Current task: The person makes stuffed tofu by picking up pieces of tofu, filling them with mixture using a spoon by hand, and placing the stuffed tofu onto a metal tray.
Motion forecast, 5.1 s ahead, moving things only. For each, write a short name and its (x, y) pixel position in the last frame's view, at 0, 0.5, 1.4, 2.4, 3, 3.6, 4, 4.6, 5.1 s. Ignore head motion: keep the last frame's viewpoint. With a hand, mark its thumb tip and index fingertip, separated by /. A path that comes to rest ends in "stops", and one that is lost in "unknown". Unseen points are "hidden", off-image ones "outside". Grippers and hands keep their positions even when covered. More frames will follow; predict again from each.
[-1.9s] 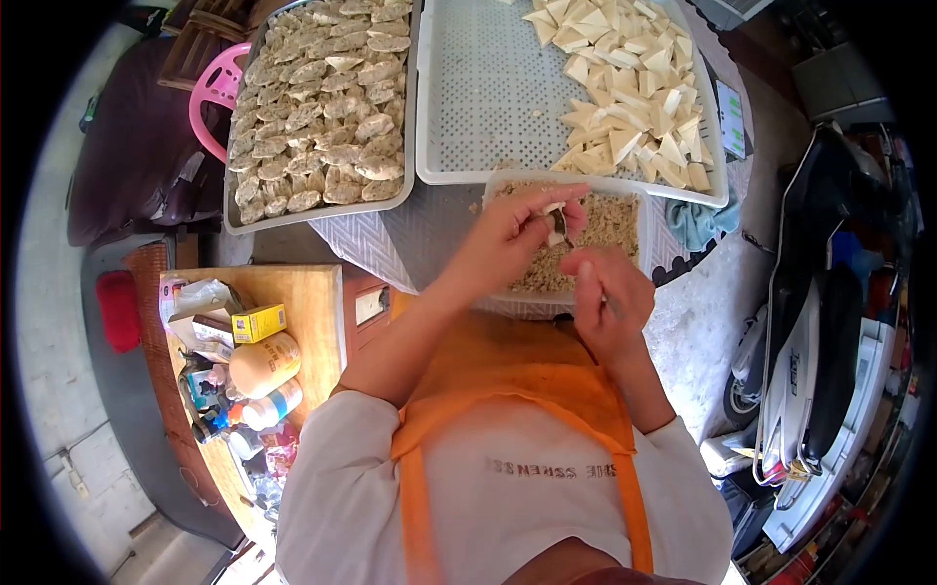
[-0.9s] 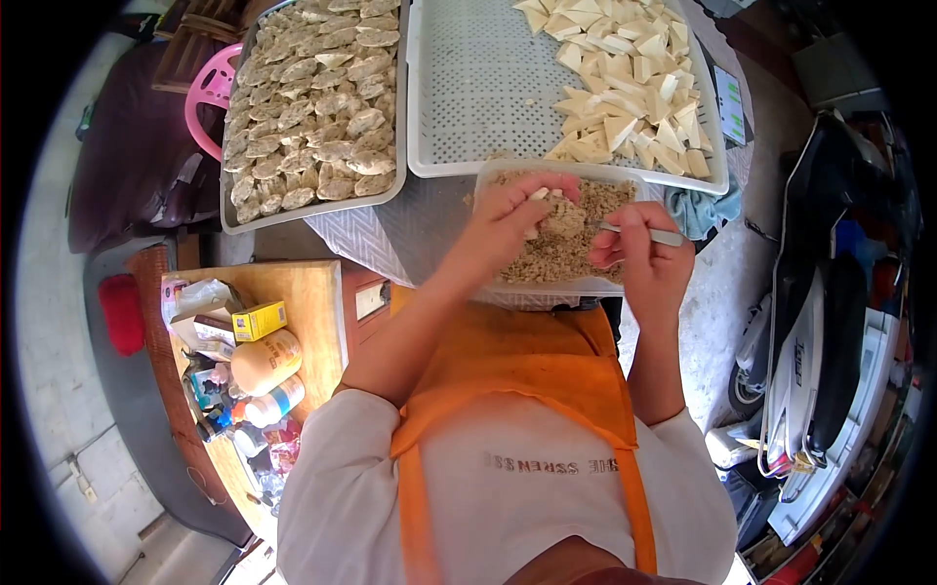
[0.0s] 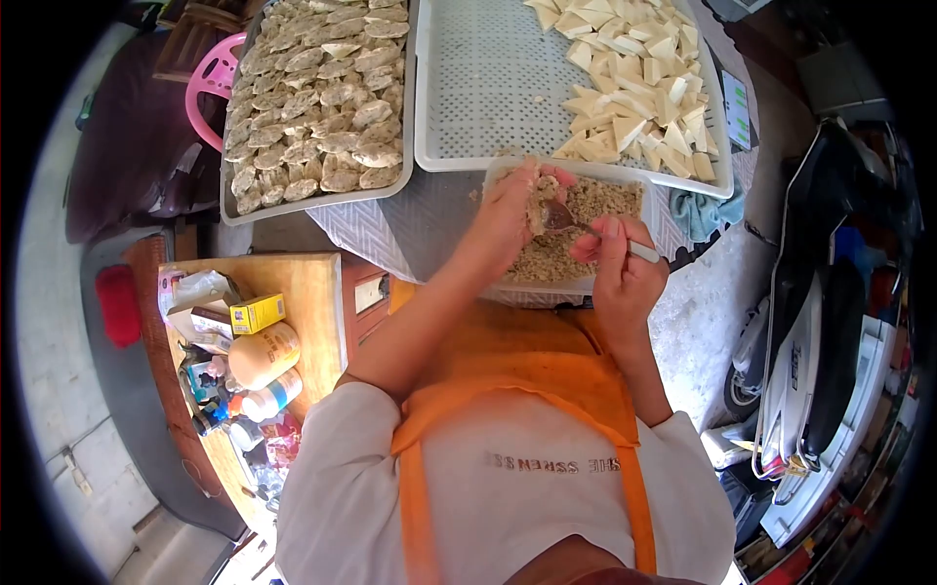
metal spoon: (591, 231) (624, 242) (618, 240) (638, 228) (584, 230) (634, 223) (598, 216) (621, 238) (575, 234)
triangular tofu piece: (540, 203) (534, 210) (581, 212) (545, 210) (531, 213) (543, 209) hidden hidden hidden
left hand: (531, 165)/(563, 176) (541, 169)/(551, 198) (586, 212)/(595, 195) (539, 166)/(571, 176) (535, 167)/(547, 200) (547, 163)/(568, 189) (549, 177)/(562, 196) (583, 203)/(573, 208) (574, 200)/(571, 208)
right hand: (609, 224)/(595, 222) (651, 234)/(630, 238) (641, 223)/(617, 233) (674, 214)/(651, 216) (595, 213)/(582, 231) (672, 210)/(652, 216) (621, 202)/(610, 214) (660, 224)/(638, 231) (629, 226)/(618, 230)

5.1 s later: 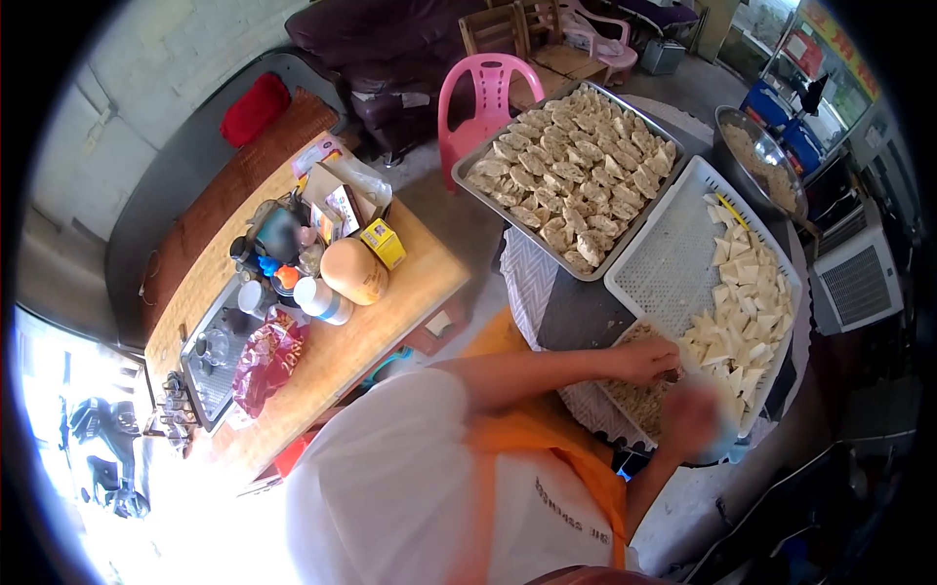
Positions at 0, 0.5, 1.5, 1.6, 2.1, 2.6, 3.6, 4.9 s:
metal spoon: (672, 379) (659, 393) (656, 384) (658, 385) (667, 386) (685, 380) (664, 374) (664, 375)
triangular tofu piece: hidden hidden hidden hidden hidden (662, 348) (638, 345) hidden
left hand: (676, 365)/(667, 370) (676, 345)/(670, 361) (665, 337)/(654, 354) (663, 336)/(653, 354) (660, 322)/(640, 344) (664, 355)/(675, 342) (659, 326)/(645, 350) (657, 329)/(641, 350)
right hand: (705, 389)/(693, 392) (692, 400)/(676, 410) (680, 383)/(664, 390) (684, 384)/(669, 389) (688, 384)/(675, 388) (709, 380)/(691, 380) (680, 371)/(667, 377) (676, 374)/(666, 379)

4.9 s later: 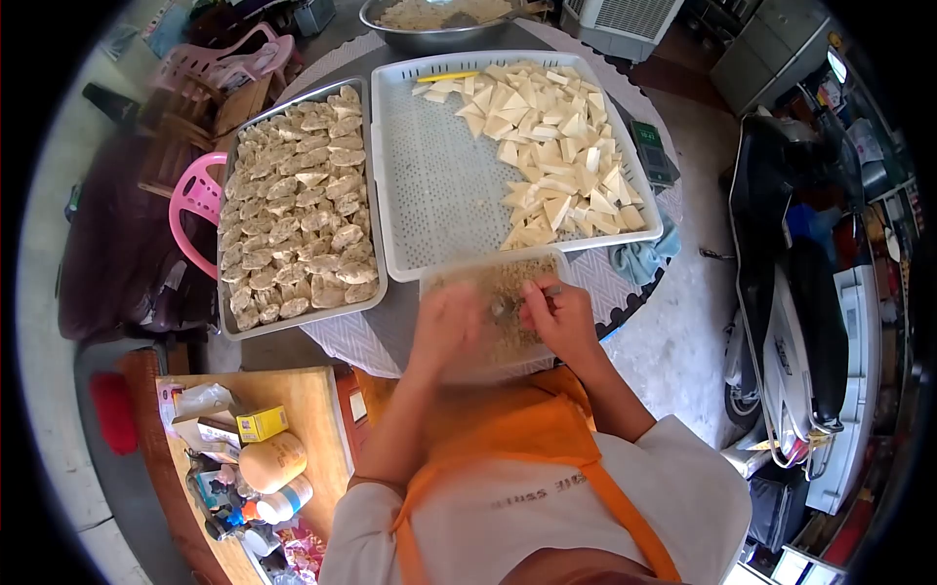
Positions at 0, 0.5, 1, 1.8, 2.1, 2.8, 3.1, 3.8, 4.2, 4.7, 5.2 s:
metal spoon: (520, 300) (518, 302) (523, 305) (530, 299) (528, 299) (544, 289) (544, 284) (526, 297) (522, 300) (522, 301) (522, 293)
triangular tofu piece: hidden hidden (462, 292) (466, 313) (461, 322) (478, 296) (468, 288) (460, 313) (349, 219) (270, 151) hidden
left hand: (464, 283)/(473, 313) (458, 278)/(472, 310) (448, 270)/(467, 276) (465, 276)/(480, 290) (459, 276)/(465, 315) (482, 297)/(486, 278) (478, 291)/(484, 268) (453, 278)/(472, 307) (461, 286)/(470, 309) (281, 152)/(282, 142) (256, 153)/(253, 150)
right hand: (529, 289)/(527, 299) (527, 289)/(523, 300) (536, 290)/(528, 301) (548, 284)/(540, 293) (539, 285)/(535, 296) (567, 268)/(551, 279) (563, 271)/(552, 279) (541, 281)/(535, 293) (541, 284)/(535, 292) stops

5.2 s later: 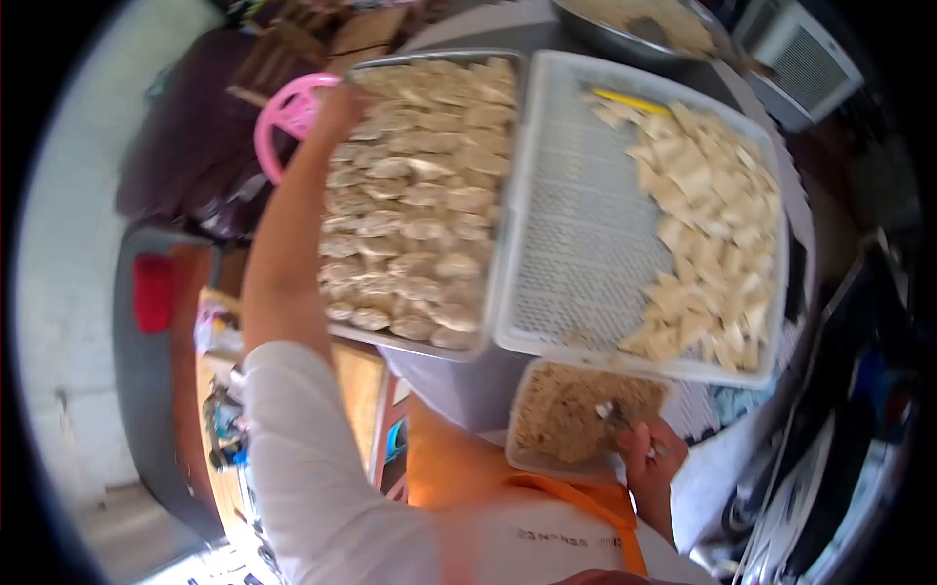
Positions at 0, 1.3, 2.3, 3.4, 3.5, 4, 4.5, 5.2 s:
metal spoon: (624, 424) (644, 445) (611, 408) (613, 472) (637, 470) (638, 430) (643, 439) (612, 441)
triangular tofu piece: hidden (564, 355) (545, 408) (586, 418) (585, 415) (574, 414) (578, 426) (570, 416)
left hand: (368, 104)/(365, 98) (565, 363)/(581, 316) (555, 413)/(568, 382) (586, 420)/(598, 404) (581, 410)/(596, 397) (581, 408)/(601, 387) (591, 407)/(600, 406) (566, 381)/(594, 387)
right hand: (639, 425)/(632, 435) (657, 454)/(649, 449) (619, 410)/(616, 404) (627, 467)/(619, 462) (659, 464)/(642, 459) (669, 419)/(648, 422) (667, 430)/(649, 432) (646, 443)/(629, 436)

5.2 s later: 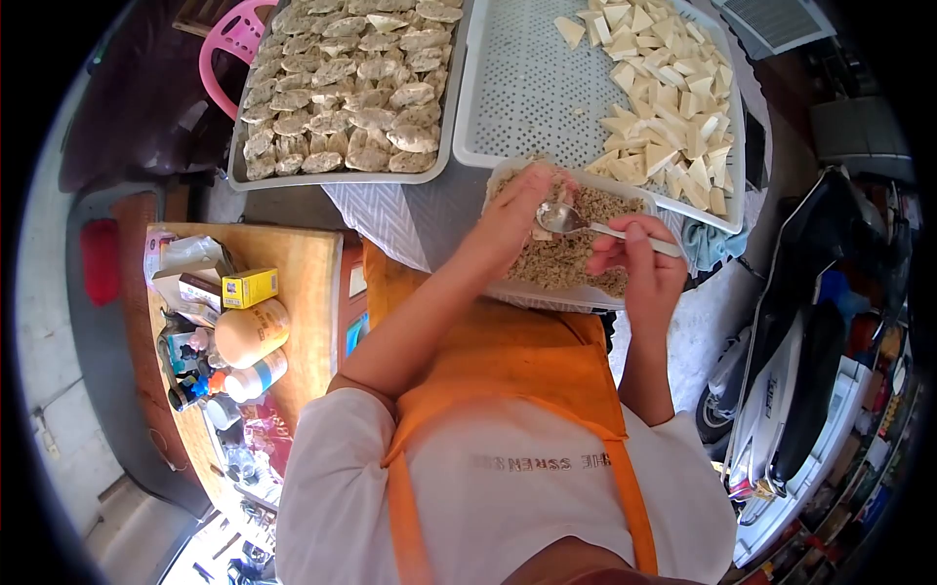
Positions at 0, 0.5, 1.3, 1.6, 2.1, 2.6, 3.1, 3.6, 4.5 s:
metal spoon: (600, 230) (642, 234) (610, 227) (619, 230) (644, 229) (603, 222) (642, 226) (623, 237) (648, 240)
left hand: (539, 167)/(568, 182) (549, 177)/(568, 198) (550, 181)/(545, 230) (546, 167)/(570, 188) (557, 182)/(574, 200) (530, 159)/(573, 190) (534, 155)/(565, 197) (548, 192)/(549, 229) (533, 167)/(562, 197)
right hand: (639, 227)/(618, 223) (674, 237)/(656, 233) (631, 224)/(618, 225) (637, 226)/(623, 224) (673, 231)/(655, 226) (628, 223)/(611, 216) (678, 235)/(660, 228) (646, 235)/(631, 231) (686, 246)/(666, 238)

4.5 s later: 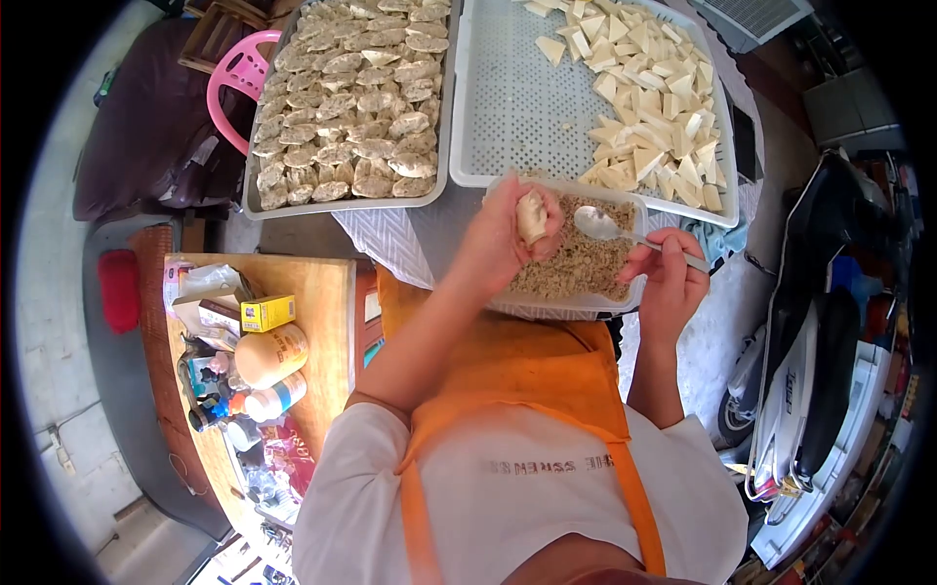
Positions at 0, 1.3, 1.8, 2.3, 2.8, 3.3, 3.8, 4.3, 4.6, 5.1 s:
metal spoon: (635, 238) (627, 235) (610, 244) (602, 244) (601, 245) (602, 234) stops
triangular tofu piece: (531, 218) (529, 223) (555, 224) (537, 237) (536, 227) (386, 60) (290, 19) hidden hidden hidden
triangular tofu piece: (550, 50) (550, 50) (550, 50) (550, 50) (550, 50) (550, 50) (550, 50) (550, 50) (550, 50) (523, 73)
left hand: (519, 181)/(548, 206) (512, 180)/(561, 210) (547, 202)/(567, 197) (539, 184)/(543, 229) (536, 173)/(548, 222) (398, 64)/(389, 49) (291, 21)/(284, 18) outside (524, 30)/(548, 26) (522, 71)/(531, 57)
right hand: (672, 240)/(653, 235) (667, 236)/(646, 233) (620, 241)/(610, 240) (617, 242)/(608, 241) (622, 243)/(610, 243) (617, 231)/(610, 232) (620, 233)/(612, 237) stops

